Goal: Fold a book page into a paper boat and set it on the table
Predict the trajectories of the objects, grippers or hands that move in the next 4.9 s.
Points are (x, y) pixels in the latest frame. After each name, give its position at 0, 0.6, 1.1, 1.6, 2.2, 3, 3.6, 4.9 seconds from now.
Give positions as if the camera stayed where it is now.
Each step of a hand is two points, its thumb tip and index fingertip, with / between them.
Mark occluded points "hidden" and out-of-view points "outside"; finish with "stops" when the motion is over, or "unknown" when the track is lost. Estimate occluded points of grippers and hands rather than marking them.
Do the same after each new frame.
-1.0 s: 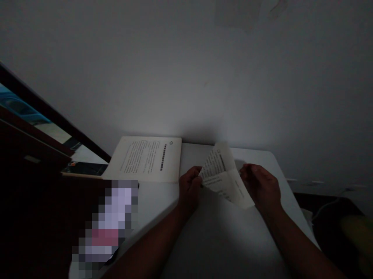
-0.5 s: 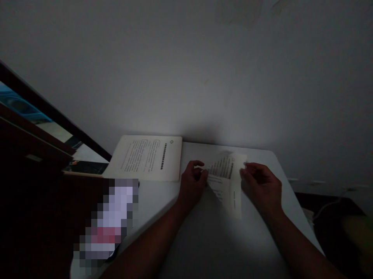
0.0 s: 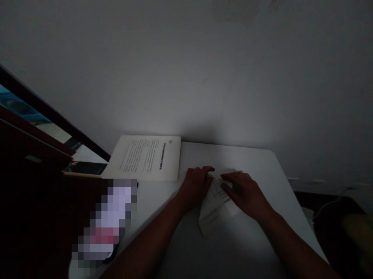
folded printed book page: (219, 200) (223, 191) (223, 191) (221, 188) (220, 185) (221, 189) (219, 188) (216, 188)
left hand: (212, 179)/(215, 171) (221, 200)/(223, 184) (221, 212)/(222, 188) (224, 204)/(222, 189) (217, 201)/(216, 194) (216, 193)/(211, 191) (214, 189)/(205, 187) (206, 189)/(195, 180)
right hand: (225, 186)/(221, 177) (230, 178)/(228, 176) (230, 177)/(228, 176) (226, 198)/(222, 191) (229, 197)/(224, 197) (229, 190)/(226, 187) (226, 187)/(228, 184) (227, 188)/(232, 182)

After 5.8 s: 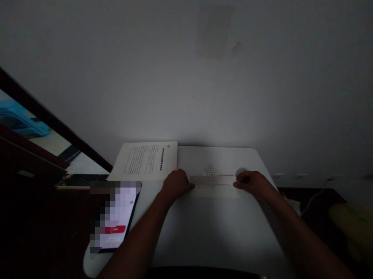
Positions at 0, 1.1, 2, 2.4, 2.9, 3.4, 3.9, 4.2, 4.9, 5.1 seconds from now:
folded printed book page: (212, 184) (213, 183) (207, 180) (209, 190) (206, 191) (206, 193) (206, 191) (206, 192) (208, 191) (208, 188)
left hand: (193, 186)/(186, 186) (202, 187)/(208, 181) (183, 175)/(179, 166) (202, 204)/(205, 189) (205, 211)/(205, 197) (205, 212)/(205, 199) (199, 206)/(199, 201) (197, 205)/(199, 200) (200, 204)/(203, 199) (202, 202)/(203, 200)
right hand: (234, 184)/(237, 182) (228, 184)/(224, 173) (222, 185)/(222, 174) (220, 189)/(216, 175) (213, 206)/(206, 195) (213, 214)/(207, 196) (220, 208)/(212, 203) (229, 208)/(222, 206) (222, 206)/(218, 202) (217, 204)/(215, 202)

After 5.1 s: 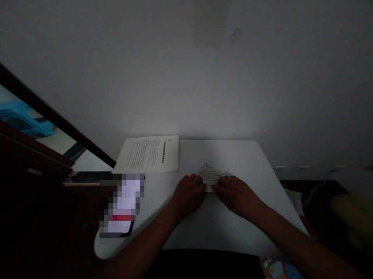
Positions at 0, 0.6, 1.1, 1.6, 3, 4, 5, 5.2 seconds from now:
folded printed book page: (209, 179) (207, 178) (207, 179) (207, 179) (208, 176) (204, 174) (201, 173) (201, 174)
left hand: (203, 192)/(204, 190) (203, 189)/(203, 189) (202, 192)/(207, 178) (203, 191)/(206, 178) (202, 182)/(196, 178) (199, 185)/(196, 175) (190, 185)/(189, 171) (186, 183)/(186, 170)
right hand: (218, 193)/(216, 192) (216, 190)/(216, 188) (215, 194)/(207, 178) (213, 192)/(204, 172) (219, 183)/(219, 183) (208, 183)/(207, 179) (206, 183)/(209, 179) (206, 184)/(210, 179)

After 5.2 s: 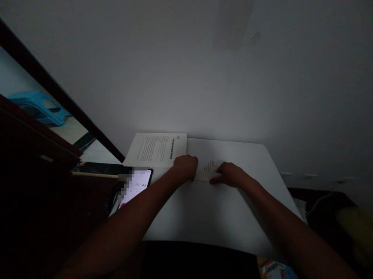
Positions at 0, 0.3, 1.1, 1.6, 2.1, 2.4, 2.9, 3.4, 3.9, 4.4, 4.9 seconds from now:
folded printed book page: (207, 172) (214, 171) stops
left hand: (193, 180)/(193, 167) (209, 180)/(206, 175) (210, 180)/(210, 179) (211, 181)/(209, 179) (211, 188)/(214, 182) (212, 190)/(214, 180) (212, 188)/(214, 176) (213, 183)/(214, 173) (214, 176)/(213, 166) (213, 174)/(212, 161) (212, 171)/(212, 163)
right hand: (212, 183)/(216, 178) (212, 182)/(217, 179) (224, 184)/(226, 175) (240, 183)/(243, 180) (216, 195)/(213, 182) (216, 192)/(213, 179) (217, 189)/(213, 176) (216, 184)/(213, 171) (218, 187)/(213, 173) (219, 192)/(213, 177) (220, 184)/(219, 173)

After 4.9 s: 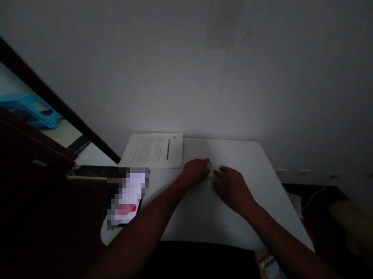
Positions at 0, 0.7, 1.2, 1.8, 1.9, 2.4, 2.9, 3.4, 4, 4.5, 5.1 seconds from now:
folded printed book page: (212, 170) (212, 169) (215, 171) (218, 172) (217, 171) (215, 158) (215, 171) (216, 178) (215, 176) (220, 175) (223, 162)
left hand: (208, 170)/(208, 162) (201, 168)/(200, 160) (201, 182)/(204, 174) (205, 179)/(205, 169) (205, 177)/(206, 167) (208, 166)/(202, 159) (215, 175)/(213, 175) (214, 176)/(213, 177) (209, 171)/(211, 166) (213, 178)/(217, 171) (211, 172)/(212, 171)
right hand: (216, 183)/(214, 171) (223, 167)/(218, 158) (234, 179)/(228, 177) (229, 172)/(227, 167) (226, 170)/(224, 164) (226, 167)/(225, 168) (217, 176)/(215, 176) (218, 178)/(219, 181) (223, 178)/(219, 175) (225, 177)/(222, 173) (227, 170)/(225, 171)

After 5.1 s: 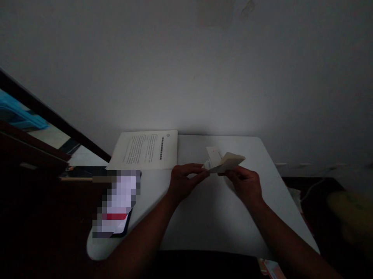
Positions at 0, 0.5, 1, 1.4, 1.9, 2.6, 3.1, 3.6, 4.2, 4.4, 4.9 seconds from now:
folded printed book page: (221, 162) (221, 159) (215, 164) (210, 169) (211, 177) (215, 183) (217, 182) (217, 182) (220, 188) (220, 197) (220, 201)
left hand: (208, 174)/(208, 173) (211, 171)/(208, 173) (213, 173)/(208, 164) (212, 172)/(212, 168) (211, 178)/(207, 169) (214, 186)/(216, 179) (214, 181)/(213, 180) (214, 177)/(211, 180) (215, 184)/(214, 183) (214, 192)/(214, 194) (215, 193)/(206, 199)
right hand: (225, 171)/(223, 172) (226, 168)/(225, 172) (221, 174)/(228, 172) (218, 179)/(219, 173) (220, 182)/(220, 182) (220, 185)/(219, 184) (219, 180)/(217, 179) (219, 178)/(218, 178) (218, 181)/(218, 184) (216, 188)/(217, 191) (218, 188)/(222, 191)

